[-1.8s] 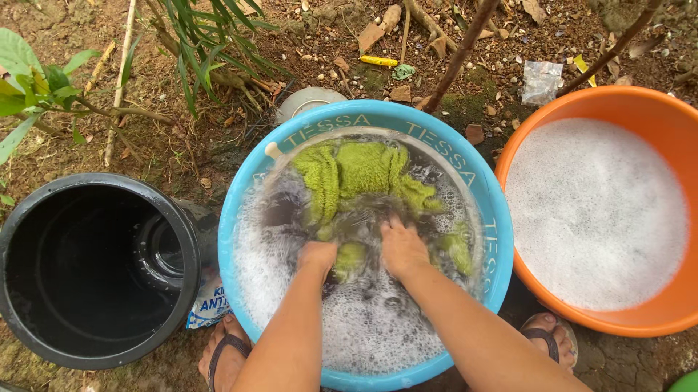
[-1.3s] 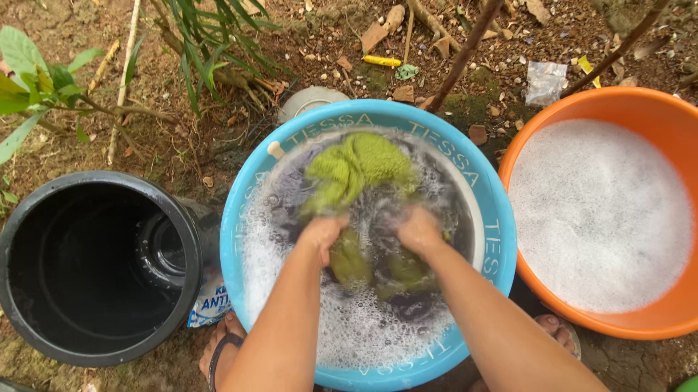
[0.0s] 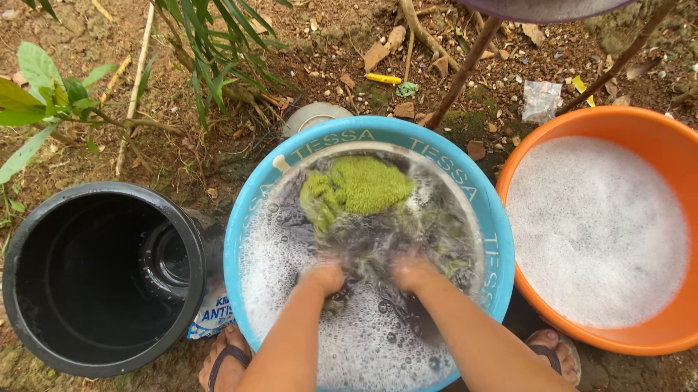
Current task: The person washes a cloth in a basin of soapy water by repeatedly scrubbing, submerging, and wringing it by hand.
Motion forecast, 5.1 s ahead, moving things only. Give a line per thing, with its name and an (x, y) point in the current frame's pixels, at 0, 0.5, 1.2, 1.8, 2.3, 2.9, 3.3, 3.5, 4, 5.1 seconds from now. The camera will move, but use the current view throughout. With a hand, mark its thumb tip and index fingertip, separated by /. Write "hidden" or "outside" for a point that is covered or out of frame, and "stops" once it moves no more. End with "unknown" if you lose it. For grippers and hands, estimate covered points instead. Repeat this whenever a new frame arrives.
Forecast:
green cloth: (360, 201) (372, 225) (380, 205) (367, 211) (382, 219) (387, 233) (392, 228) (389, 242) (371, 233) (356, 234)
left hand: (335, 273)/(338, 266) (358, 219)/(364, 208) (369, 195)/(379, 197) (362, 230)/(336, 183) (343, 262)/(337, 255) (378, 156)/(386, 169) (352, 178)/(333, 188) (367, 226)/(353, 209) (346, 269)/(357, 231) (359, 213)/(347, 199)
right hand: (399, 271)/(391, 256) (426, 192)/(415, 190) (381, 201)/(382, 199) (381, 235)/(379, 188) (412, 272)/(390, 246) (419, 203)/(424, 193) (450, 159)/(449, 152) (402, 219)/(408, 206) (402, 254)/(399, 238) (393, 227)/(392, 212)

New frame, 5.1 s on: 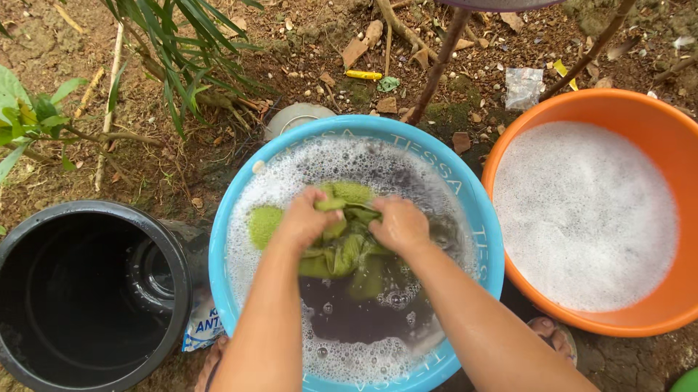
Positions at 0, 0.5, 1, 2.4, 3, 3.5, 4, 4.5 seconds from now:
green cloth: (340, 237) (350, 247) (351, 229) (343, 233) (346, 244) (354, 234) (390, 239) (359, 229)
left hand: (341, 217)/(329, 203) (345, 252)/(343, 240) (324, 185)/(333, 189) (325, 242)/(325, 204) (307, 202)/(302, 196) (324, 239)/(316, 204) (321, 262)/(313, 237) (312, 231)/(298, 227)
right hand: (377, 228)/(376, 212) (402, 237)/(405, 219) (326, 201)/(334, 211) (352, 244)/(354, 227) (372, 207)/(386, 198) (344, 227)/(346, 210) (373, 241)/(369, 226) (374, 215)/(386, 194)

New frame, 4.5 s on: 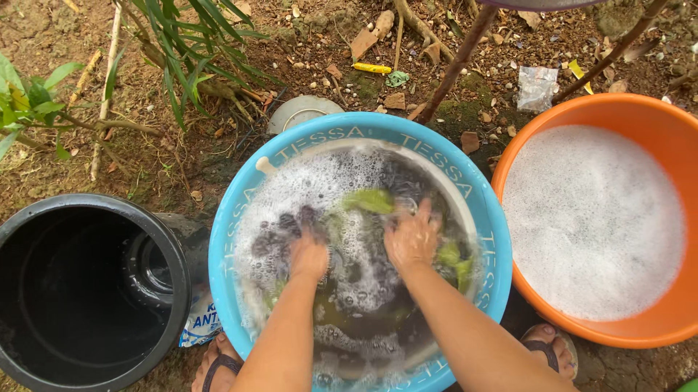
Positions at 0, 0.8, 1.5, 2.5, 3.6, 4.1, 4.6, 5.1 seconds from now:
green cloth: (371, 234) (358, 249) (353, 272) (349, 240) (364, 222) (372, 244) (397, 247) (379, 250)
left hand: (321, 233)/(305, 228) (353, 196)/(354, 206) (354, 278)/(346, 250) (358, 208)/(338, 199) (349, 189)/(334, 183) (349, 213)/(334, 199) (358, 269)/(350, 248) (355, 197)/(368, 206)
right hand: (388, 221)/(401, 200) (375, 197)/(388, 196) (381, 269)/(372, 236) (372, 205)/(371, 189) (410, 162)/(414, 159) (391, 213)/(389, 205) (395, 246)/(400, 231) (389, 211)/(380, 220)

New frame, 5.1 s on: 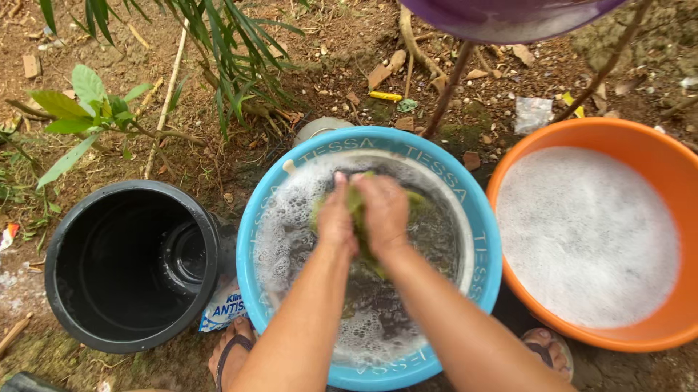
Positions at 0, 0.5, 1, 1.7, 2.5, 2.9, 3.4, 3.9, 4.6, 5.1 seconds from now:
green cloth: (360, 218) (375, 252) (369, 235) (374, 247) (363, 287) (376, 272) (366, 247) (359, 253) (388, 251) (367, 267)
left hand: (344, 178)/(355, 190) (373, 190)/(381, 199) (370, 190)/(361, 192) (338, 285)/(334, 254) (350, 204)/(356, 210) (376, 205)/(391, 219) (373, 181)/(354, 203) (344, 250)/(344, 224) (387, 232)/(388, 227) (347, 203)/(364, 199)
right hand: (364, 180)/(359, 189) (387, 195)/(378, 208) (399, 178)/(410, 194) (391, 286)/(380, 263) (347, 212)/(351, 225) (388, 199)/(390, 232) (396, 174)/(406, 191) (389, 278)/(386, 258) (401, 197)/(400, 191) (331, 254)/(330, 253)

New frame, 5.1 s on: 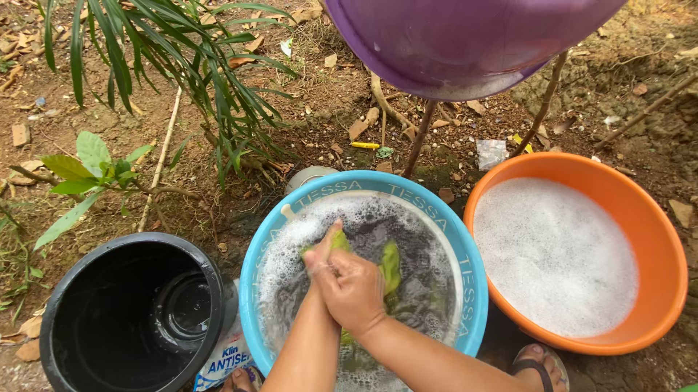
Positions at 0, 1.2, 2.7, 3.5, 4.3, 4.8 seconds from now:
green cloth: (358, 272) (356, 280) (364, 283) (363, 277) (369, 290) (376, 277)
left hand: (335, 219)/(350, 217) (344, 273)/(339, 250) (357, 214)/(370, 235) (346, 226)/(332, 236) (342, 248)/(360, 258) (362, 228)/(374, 232)
right hand: (326, 256)/(325, 258) (385, 294)/(378, 278) (377, 218)/(380, 233) (395, 236)/(399, 233) (361, 254)/(370, 251) (379, 204)/(383, 228)

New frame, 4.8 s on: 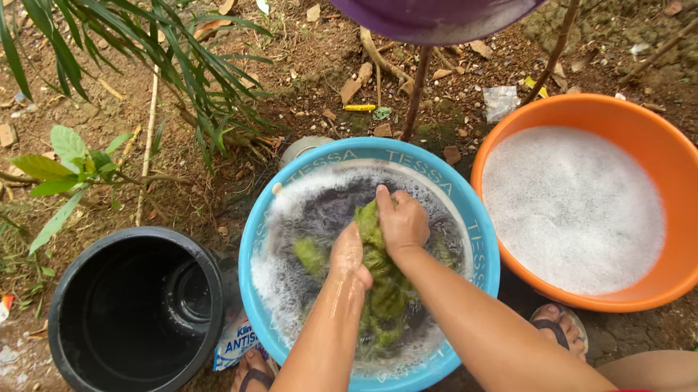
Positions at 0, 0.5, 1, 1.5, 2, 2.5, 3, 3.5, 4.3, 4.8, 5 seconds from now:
green cloth: (376, 267) (366, 243) (353, 247) (361, 264) (355, 244) (361, 238) (353, 243) (355, 253) (357, 240) (368, 232) (358, 246)
left hand: (357, 213)/(370, 216) (336, 195)/(332, 201) (337, 215)/(324, 206) (346, 240)/(361, 268) (327, 227)/(348, 223) (327, 212)/(340, 211) (309, 191)/(302, 199) (351, 244)/(332, 242) (325, 221)/(343, 219) (325, 220)/(343, 215) (338, 200)/(353, 201)
right hand: (372, 188)/(379, 213) (371, 168)/(383, 189) (374, 245)/(393, 222) (386, 249)/(387, 233) (311, 245)/(331, 255) (316, 223)/(331, 236) (380, 187)/(391, 185) (391, 255)/(399, 251) (304, 245)/(316, 249) (302, 229)/(315, 237) (352, 176)/(362, 189)

